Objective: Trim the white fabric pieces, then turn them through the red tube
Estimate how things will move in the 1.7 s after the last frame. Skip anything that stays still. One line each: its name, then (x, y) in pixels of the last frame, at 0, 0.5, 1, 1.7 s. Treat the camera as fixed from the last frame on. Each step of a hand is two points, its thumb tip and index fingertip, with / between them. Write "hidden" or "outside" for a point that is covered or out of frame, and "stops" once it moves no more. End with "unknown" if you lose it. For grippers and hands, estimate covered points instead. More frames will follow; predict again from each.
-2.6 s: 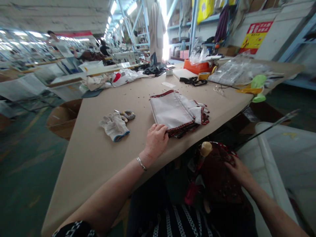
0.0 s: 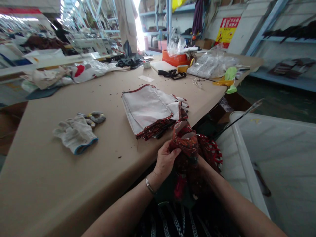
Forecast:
white and red patterned fabric sleeve: (185, 142) (186, 131) (204, 165) (196, 186)
white and red patterned fabric sleeve: (146, 109) (146, 109) (148, 107) (140, 116)
left hand: (181, 152)/(178, 143) (172, 149)/(176, 146) (145, 131)/(148, 128) (133, 138)/(138, 139)
right hand: (184, 153)/(184, 157) (193, 138)/(187, 132) (210, 155)/(210, 154) (155, 123)/(149, 118)

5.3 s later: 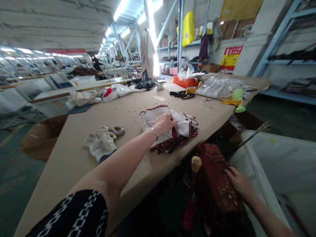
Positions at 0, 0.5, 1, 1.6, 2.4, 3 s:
white and red patterned fabric sleeve: hidden (213, 188) (202, 201) stops
white and red patterned fabric sleeve: (175, 122) (173, 125) (158, 126) (154, 124) (154, 125) (155, 128)
left hand: (174, 121)/(171, 120) (165, 122)/(166, 122) (155, 136)/(154, 131) (151, 144)/(154, 136) (150, 142)/(152, 140) (140, 143)/(146, 142)

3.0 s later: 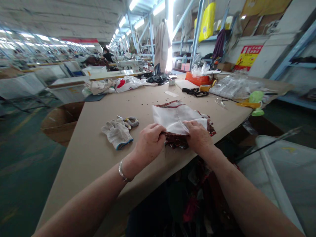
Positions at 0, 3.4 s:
white and red patterned fabric sleeve: (175, 121) (230, 191)
left hand: (161, 135)/(166, 134) (207, 122)/(204, 123)
right hand: (188, 134)/(183, 123) (238, 178)/(239, 178)

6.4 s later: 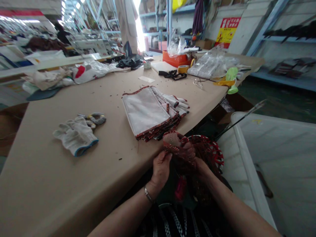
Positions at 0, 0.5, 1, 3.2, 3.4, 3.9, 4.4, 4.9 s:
white and red patterned fabric sleeve: (180, 150) (198, 133) hidden (209, 155) stops
white and red patterned fabric sleeve: (145, 111) (145, 111) (143, 112) (185, 154) (186, 153) (187, 150) (184, 151) (179, 156)
left hand: (172, 155)/(174, 154) (169, 148)/(173, 148) (134, 142)/(138, 136) (181, 152)/(180, 157) unknown

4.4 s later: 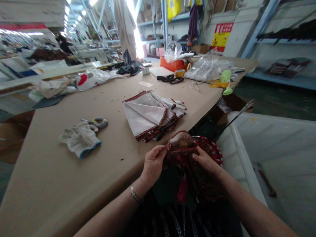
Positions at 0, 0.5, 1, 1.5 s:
white and red patterned fabric sleeve: (182, 150) (178, 155) (206, 124) hidden
left hand: (167, 149)/(168, 150) (169, 159)/(170, 160) (166, 115)/(170, 115) (165, 111)/(167, 110)
right hand: (190, 155)/(186, 144) (191, 164)/(188, 162) (212, 115)/(207, 112) unknown

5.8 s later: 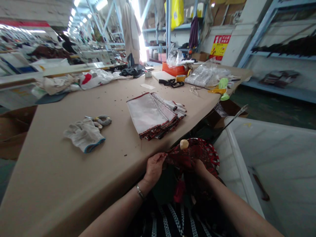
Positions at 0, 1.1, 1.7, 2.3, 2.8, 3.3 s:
white and red patterned fabric sleeve: (182, 158) (174, 156) (211, 129) (195, 174) stops
left hand: (168, 157)/(168, 160) (168, 160)/(169, 155) (158, 136)/(156, 135) (142, 132)/(146, 133) (143, 132)/(145, 134) (142, 131)/(144, 130)
right hand: (188, 159)/(188, 159) (187, 156)/(186, 151) (208, 129)/(206, 120) (201, 134)/(201, 131) (153, 128)/(151, 130) (147, 125)/(146, 126)

